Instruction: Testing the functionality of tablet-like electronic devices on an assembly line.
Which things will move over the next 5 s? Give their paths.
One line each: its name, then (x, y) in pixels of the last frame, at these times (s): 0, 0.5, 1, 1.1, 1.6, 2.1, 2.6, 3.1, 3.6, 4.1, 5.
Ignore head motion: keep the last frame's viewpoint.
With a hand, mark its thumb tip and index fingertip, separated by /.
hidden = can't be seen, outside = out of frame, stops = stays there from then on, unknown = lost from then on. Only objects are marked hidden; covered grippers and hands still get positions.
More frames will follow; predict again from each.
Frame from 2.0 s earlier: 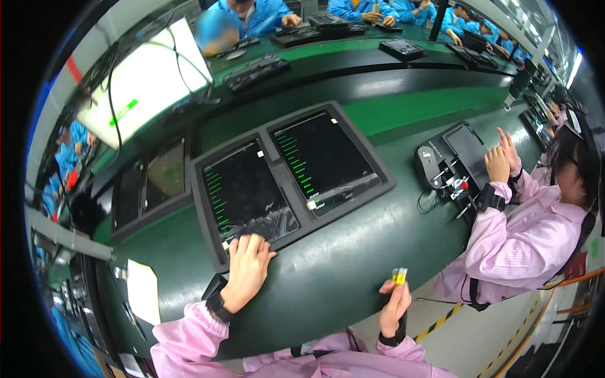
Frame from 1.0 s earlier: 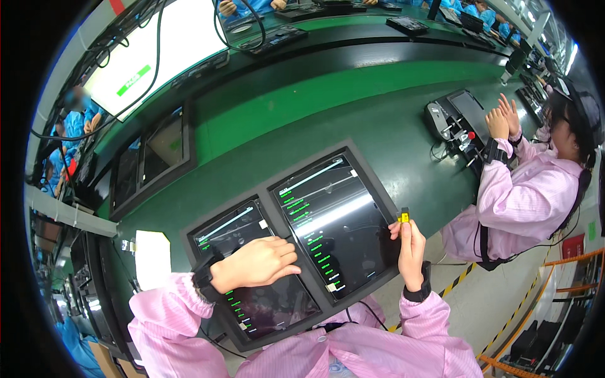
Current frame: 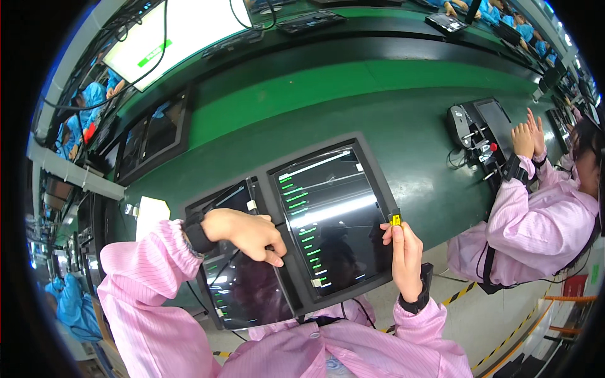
black tablet: (332, 219) (332, 219) (332, 219) (332, 219) (338, 228) (342, 234) stops
small yellow USB dongle: (396, 219) (387, 216) (388, 209) (393, 207) (407, 210) (347, 328) (297, 332) (296, 330) (293, 325) stops
small yellow USB dongle: (391, 221) (388, 218) (385, 215) (390, 215) (402, 221) (347, 281) (294, 326) (293, 323) hidden hidden hidden
left hand: (280, 268)/(265, 260) (290, 272)/(278, 263) (314, 258)/(324, 243) (299, 251)/(313, 237) (282, 251)/(298, 249) (209, 271)/(231, 267) (210, 352)/(235, 340) (219, 374)/(242, 359) (256, 369)/(262, 353) (288, 322)/(290, 306) (262, 310)/(258, 292)
right hand: (397, 226)/(388, 237) (389, 223)/(386, 232) (394, 210)/(393, 229) (402, 204)/(398, 225) (419, 207)/(417, 229) (353, 335)/(343, 332) (303, 331)/(291, 336) (301, 327)/(288, 331) (296, 320)/(285, 325) (302, 312)/(296, 309) (315, 312)/(305, 311)

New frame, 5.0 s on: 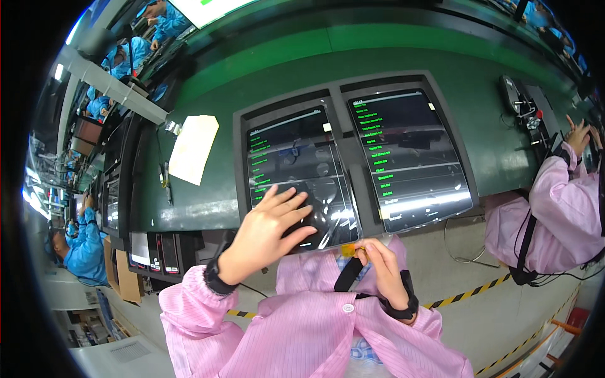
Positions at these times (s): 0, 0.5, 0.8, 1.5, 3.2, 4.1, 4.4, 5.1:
small yellow USB dongle: hidden (407, 260) (445, 240) (454, 222) hidden hidden hidden hidden
left hand: (309, 233)/(309, 209) (257, 243)/(264, 231) (228, 213)/(243, 193) (378, 144)/(367, 134) (367, 69)/(362, 79) (168, 146)/(167, 131) (193, 145)/(201, 134) (243, 120)/(255, 113)
right hand: (366, 248)/(354, 247) (410, 264)/(405, 261) (448, 245)/(439, 249) (458, 230)/(447, 234) (444, 240)/(449, 211) (492, 162)/(476, 146) (493, 165)/(474, 149) (392, 111)/(386, 98)

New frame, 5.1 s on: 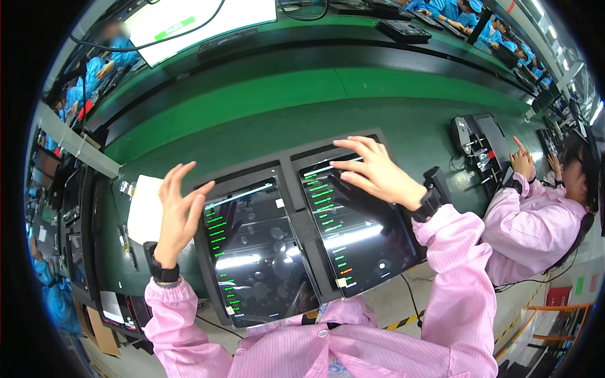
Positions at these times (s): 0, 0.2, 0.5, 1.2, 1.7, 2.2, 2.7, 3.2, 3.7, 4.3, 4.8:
left hand: (198, 197)/(208, 186) (219, 199)/(224, 192) (219, 200)/(224, 194) (213, 198)/(223, 192) (214, 193)/(223, 190) (215, 193)/(223, 190) (214, 193)/(223, 191) (217, 192)/(225, 189) (219, 193)/(226, 188) (213, 191)/(221, 181) (217, 216)/(228, 210)
right hand: (343, 179)/(337, 164) (330, 183)/(323, 166) (331, 176)/(325, 162) (361, 285)/(347, 276) (409, 196)/(403, 171) (408, 197)/(401, 174) (404, 194)/(399, 171) (321, 188)/(317, 173) (321, 176)/(318, 163) (328, 189)/(324, 176) (433, 241)/(427, 224)

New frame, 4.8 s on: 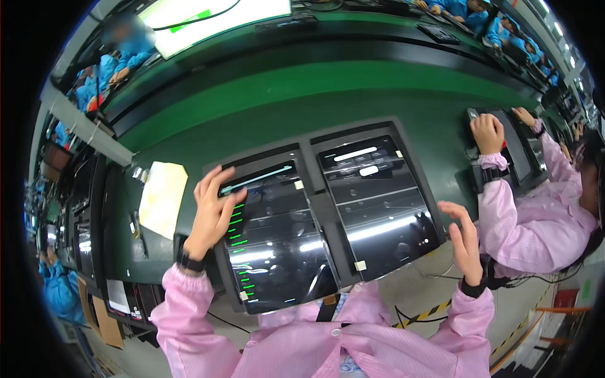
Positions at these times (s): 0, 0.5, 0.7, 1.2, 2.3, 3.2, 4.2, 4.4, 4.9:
left hand: (234, 199)/(245, 194) (252, 212)/(261, 207) (275, 299)/(289, 296) (241, 215)/(254, 195) (306, 316)/(313, 296) (250, 249)/(259, 241) (275, 245)/(284, 231) (276, 246)/(285, 233) (344, 256)/(359, 228)
right hand: (451, 226)/(445, 208) (434, 221)/(438, 193) (432, 232)/(434, 198) (432, 235)/(433, 199) (433, 241)/(433, 199) (439, 221)/(438, 202) (422, 215)/(409, 197) (421, 211)/(412, 203) (439, 254)/(430, 253)

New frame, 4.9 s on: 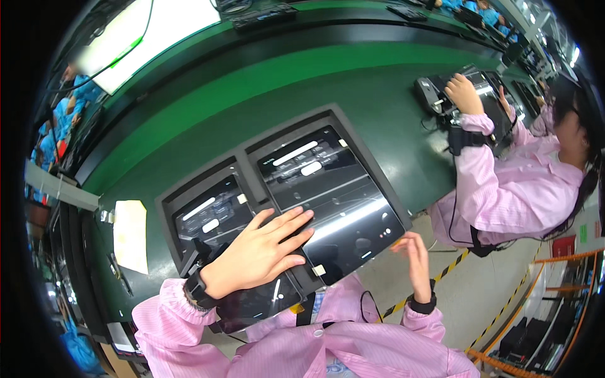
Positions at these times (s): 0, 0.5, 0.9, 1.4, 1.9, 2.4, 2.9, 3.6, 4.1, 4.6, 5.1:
dark foam tray with two slots: (269, 217) (269, 217) (269, 217) (269, 217) (253, 186) (217, 78) (181, 82) stops
black tablet: (230, 248) (230, 248) (230, 248) (230, 248) (207, 215) (183, 93) (155, 101) stops
black tablet: (327, 199) (327, 199) (327, 199) (327, 199) (305, 167) (257, 66) (220, 62) stops
small yellow USB dongle: (297, 308) (297, 308) (295, 308) (380, 299) (306, 195) (245, 76) (262, 60) (317, 130) (280, 134) (280, 144) (230, 174)
small yellow USB dongle: (396, 245) (388, 269) hidden hidden hidden hidden hidden (316, 134) (289, 145) (260, 158) (230, 173)
shiny metal weight: (107, 217) (107, 217) (107, 217) (107, 217) (107, 217) (107, 217) (107, 217) (107, 217) (111, 218) (117, 195) (203, 194)
pale yellow paper sheet: (130, 235) (130, 235) (130, 235) (130, 235) (130, 235) (130, 235) (130, 235) (130, 235) (130, 235) (161, 253) (181, 265)
left hand: (301, 263)/(312, 231) (311, 255)/(324, 226) (316, 253)/(322, 225) (309, 306)/(307, 253) (255, 282)/(259, 248) (198, 125)/(203, 105) (140, 132)/(145, 116) (101, 228)/(107, 212) (114, 221)/(114, 206) (138, 199)/(123, 186) (227, 201)/(197, 169)
right hand: (410, 239)/(400, 238) (392, 270)/(384, 269) (297, 306)/(285, 309) (371, 305)/(365, 304) (311, 207)/(306, 190) (248, 84)/(250, 81) (265, 67)/(262, 70) (320, 136)/(318, 144) (285, 140)/(284, 149) (284, 151)/(284, 158) (237, 182)/(231, 188)

